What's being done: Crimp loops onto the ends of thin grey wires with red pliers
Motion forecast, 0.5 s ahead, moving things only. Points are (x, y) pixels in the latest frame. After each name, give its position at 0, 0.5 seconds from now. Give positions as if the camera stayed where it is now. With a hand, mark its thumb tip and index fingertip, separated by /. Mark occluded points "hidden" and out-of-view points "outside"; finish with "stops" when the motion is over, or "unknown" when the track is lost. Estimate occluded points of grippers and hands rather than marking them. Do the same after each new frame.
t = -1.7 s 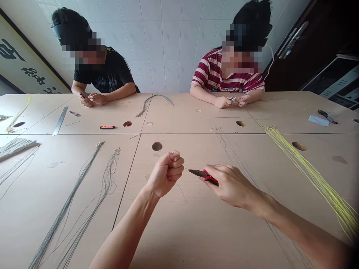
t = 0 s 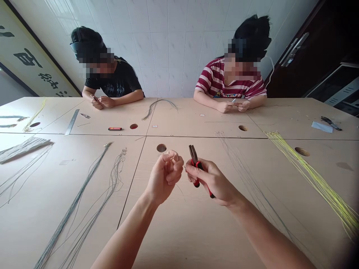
left hand: (175, 154)/(171, 162) (182, 171)/(183, 163)

